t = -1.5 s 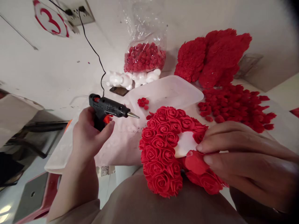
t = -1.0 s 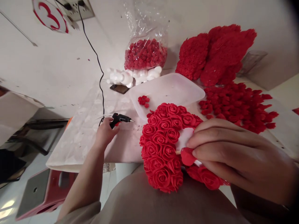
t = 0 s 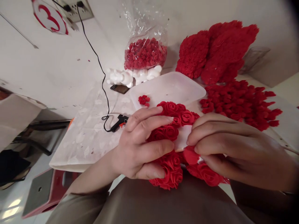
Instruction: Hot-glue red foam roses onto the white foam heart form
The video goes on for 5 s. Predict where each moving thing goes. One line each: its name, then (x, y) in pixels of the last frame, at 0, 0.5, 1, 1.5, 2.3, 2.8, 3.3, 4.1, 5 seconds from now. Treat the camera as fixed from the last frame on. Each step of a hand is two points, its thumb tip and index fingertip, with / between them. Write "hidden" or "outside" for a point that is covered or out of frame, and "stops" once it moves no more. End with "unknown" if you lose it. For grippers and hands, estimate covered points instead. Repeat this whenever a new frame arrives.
red foam rose: (191, 155) (183, 148) (178, 142) (178, 142) (176, 142) (174, 142) (172, 142) (178, 149) (178, 149)
left hand: (169, 172)/(173, 146) (170, 167)/(171, 147) (167, 164)/(172, 145) (166, 163)/(173, 146) (166, 164)/(171, 147) (164, 160)/(170, 145) (163, 156)/(168, 145) (174, 178)/(172, 141) (132, 155)/(147, 125)
right hand: (200, 149)/(199, 159) (191, 142)/(184, 151) (182, 133)/(175, 141) (183, 134)/(176, 140) (186, 143)/(176, 145) (180, 140)/(175, 145) (175, 138)/(174, 146) (201, 126)/(200, 123) (211, 124)/(212, 122)

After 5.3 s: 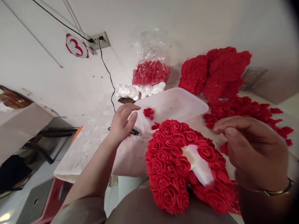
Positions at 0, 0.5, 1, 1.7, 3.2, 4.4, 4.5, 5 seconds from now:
black hot glue gun: (133, 131) (133, 131) hidden hidden (115, 121) (151, 103) stops
red foam rose: hidden hidden hidden (178, 106) (206, 114) (201, 120) stops
left hand: (136, 112)/(140, 109) (153, 117)/(151, 114) (155, 115)/(153, 113) (181, 115)/(176, 105) (118, 127)/(116, 128) (152, 113)/(141, 108) stops
right hand: (221, 128)/(218, 130) (209, 126)/(208, 131) (208, 125)/(207, 130) (185, 117)/(183, 94) (201, 116)/(201, 108) (197, 124)/(200, 118) stops

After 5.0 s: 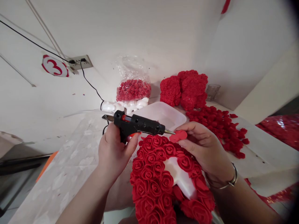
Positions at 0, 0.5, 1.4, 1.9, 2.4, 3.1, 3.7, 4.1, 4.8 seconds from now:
black hot glue gun: (134, 124) (135, 124) (106, 130) (113, 150) (108, 154) stops
rose-covered white foam heart: (168, 179) (168, 179) (168, 179) (168, 179) (168, 179) (162, 162) (161, 161) (161, 160) (159, 157)
red foam rose: (178, 136) (179, 136) (206, 147) (191, 191) (175, 161) (171, 173) (167, 172) (167, 172) (161, 166)
left hand: (134, 134)/(124, 131) (133, 133)/(125, 133) (109, 139)/(101, 143) (115, 155)/(107, 151) outside/(139, 176) outside/(153, 173) (161, 218)/(150, 173) (161, 215)/(150, 174) (159, 207)/(150, 172)
right hand: (175, 140)/(177, 134) (175, 140)/(176, 133) (196, 152)/(203, 140) (189, 190)/(185, 187) (173, 167)/(171, 160) (173, 177)/(171, 178) (171, 177)/(165, 174) (170, 173)/(166, 179) (164, 165)/(159, 164)

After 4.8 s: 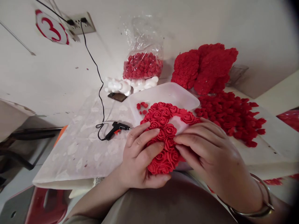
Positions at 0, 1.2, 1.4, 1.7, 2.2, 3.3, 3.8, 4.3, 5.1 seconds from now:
rose-covered white foam heart: (170, 136) (169, 139) (171, 138) (169, 137) (168, 138) (178, 159) stops
red foam rose: (174, 144) (171, 149) (185, 177) stops
red foam rose: hidden hidden hidden hidden hidden (148, 121) (148, 121) (149, 121) (148, 99)
left hand: (171, 179)/(164, 148) (167, 179)/(163, 151) (159, 177)/(158, 148) (147, 167)/(148, 136) (171, 212)/(165, 153) (121, 131)/(122, 112) unknown
right hand: (179, 143)/(173, 142) (182, 145)/(179, 147) (212, 140)/(210, 128) unknown

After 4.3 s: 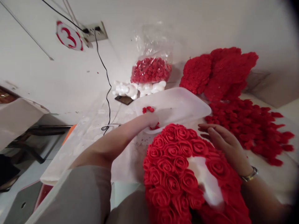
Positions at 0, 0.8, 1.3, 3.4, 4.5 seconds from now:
black hot glue gun: (123, 141) (123, 141) hidden (133, 120) (151, 120)
red foam rose: (155, 126) (156, 105) (189, 106) (228, 163) (227, 159)
left hand: (161, 126)/(160, 122) (155, 108)/(154, 106) (180, 108)/(183, 102) (137, 136)/(123, 135) (148, 131)/(134, 134)
right hand: (207, 127)/(201, 128) (210, 119)/(204, 113) (180, 111)/(183, 96) (219, 155)/(229, 157) (218, 153)/(228, 158)

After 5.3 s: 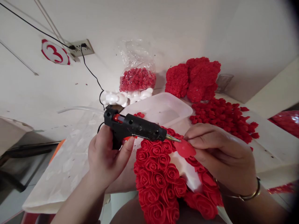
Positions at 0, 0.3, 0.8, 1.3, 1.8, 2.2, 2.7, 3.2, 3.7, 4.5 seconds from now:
black hot glue gun: (132, 127) (132, 127) (124, 124) (109, 131) (116, 135) (119, 138) (121, 140) stops
rose-covered white foam heart: (173, 174) (173, 174) (173, 174) (173, 174) (173, 174) (173, 174) (173, 174) (169, 164) (171, 165) (172, 165)
red foam rose: (185, 148) (185, 148) (194, 147) (191, 164) (176, 158) (172, 154) (173, 153) (170, 148) (170, 150) (169, 152)
left hand: (130, 137)/(118, 141) (129, 137)/(118, 142) (127, 136)/(114, 137) (111, 140)/(104, 139) (117, 143)/(111, 141) (118, 145)/(114, 142) (121, 146)/(116, 142) (140, 184)/(142, 150) (177, 216)/(170, 162) (174, 206)/(170, 163)
right hand: (189, 146)/(190, 149) (189, 146)/(190, 149) (194, 146)/(198, 146) (198, 160)/(199, 168) (183, 156)/(182, 165) (180, 152)/(174, 157) (180, 146)/(170, 149) (175, 143)/(168, 145) (173, 141)/(176, 152) (175, 148)/(170, 157)

